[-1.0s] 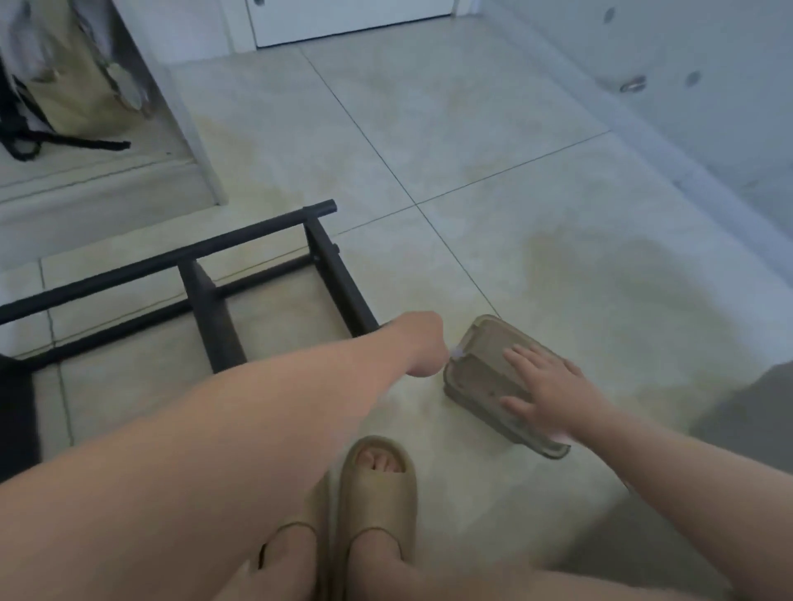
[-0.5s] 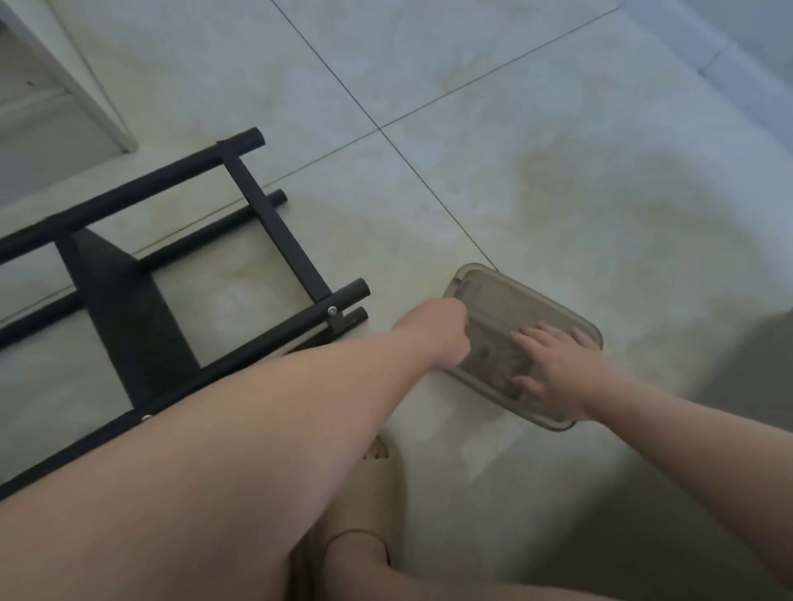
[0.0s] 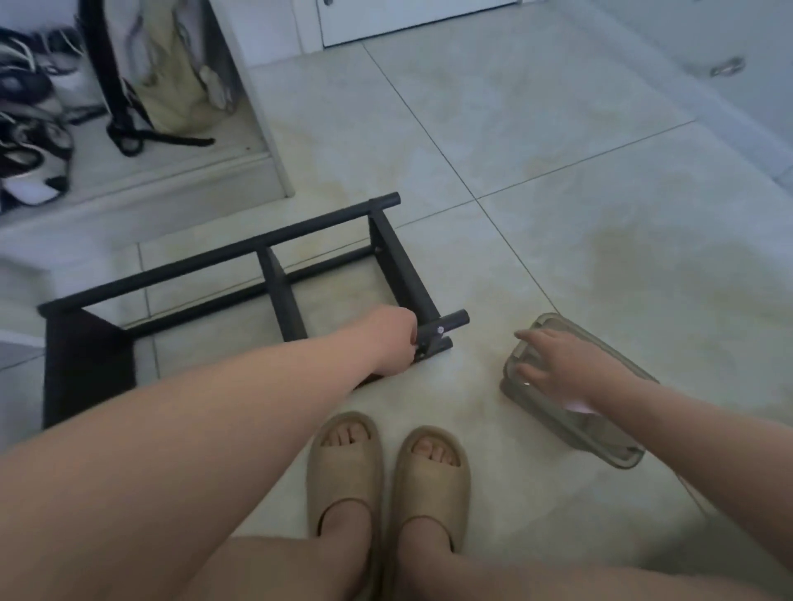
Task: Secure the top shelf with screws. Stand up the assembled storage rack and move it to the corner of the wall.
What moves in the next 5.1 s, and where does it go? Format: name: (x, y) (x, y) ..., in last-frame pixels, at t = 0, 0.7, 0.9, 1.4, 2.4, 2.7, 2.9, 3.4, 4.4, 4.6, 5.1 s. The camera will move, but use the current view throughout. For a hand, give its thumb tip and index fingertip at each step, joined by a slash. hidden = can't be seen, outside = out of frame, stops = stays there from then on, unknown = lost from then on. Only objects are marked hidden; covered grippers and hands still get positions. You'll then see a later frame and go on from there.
black three-tier storage rack: (275, 304) (277, 307) (280, 303) (277, 222) (360, 136) (376, 119) stops
left hand: (409, 340)/(407, 341) (294, 325)/(267, 315) (289, 326)/(278, 325) (294, 246)/(273, 241) (383, 189)/(387, 193) (381, 209)/(373, 222) (371, 225)/(351, 208) (222, 368)/(178, 247) outside unknown
right hand: (514, 363)/(514, 328) (417, 310)/(423, 287) (422, 312)/(429, 301) (445, 142)/(478, 145) outside outside (512, 81)/outside (331, 356)/(339, 179) (152, 159)/(203, 59) unknown

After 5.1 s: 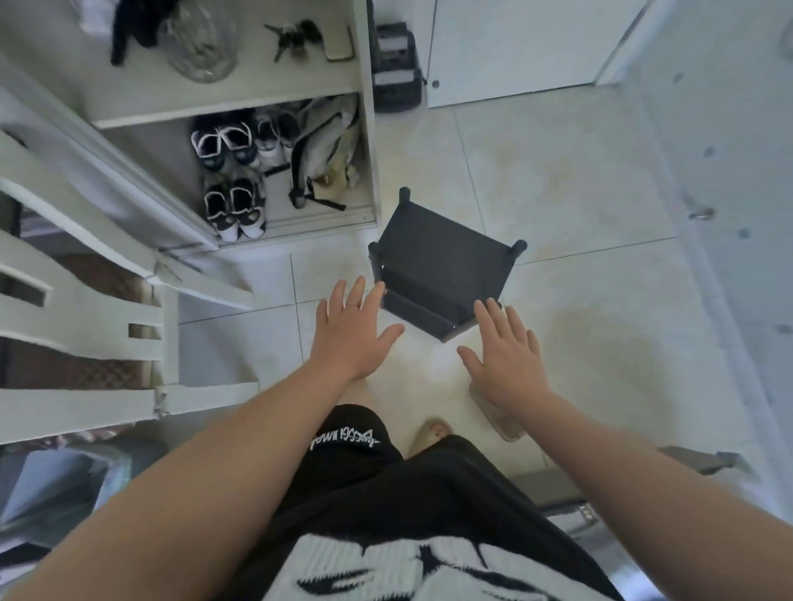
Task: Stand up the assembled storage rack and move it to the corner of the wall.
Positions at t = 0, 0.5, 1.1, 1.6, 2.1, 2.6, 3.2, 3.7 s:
black three-tier storage rack: (440, 266) (440, 266) (439, 287) (499, 234) (571, 134) (649, 77) (719, 76) (702, 104)
left hand: (398, 320)/(379, 280) (396, 234)/(382, 213) (408, 228)/(395, 233) (470, 153)/(457, 165) (560, 23)/(539, 42) outside outside outside/(741, 0)
right hand: (463, 342)/(481, 300) (478, 278)/(504, 258) (489, 284)/(498, 288) (570, 227)/(577, 230) (660, 100)/(665, 106) (754, 28)/(754, 44) outside (787, 70)/(785, 82)

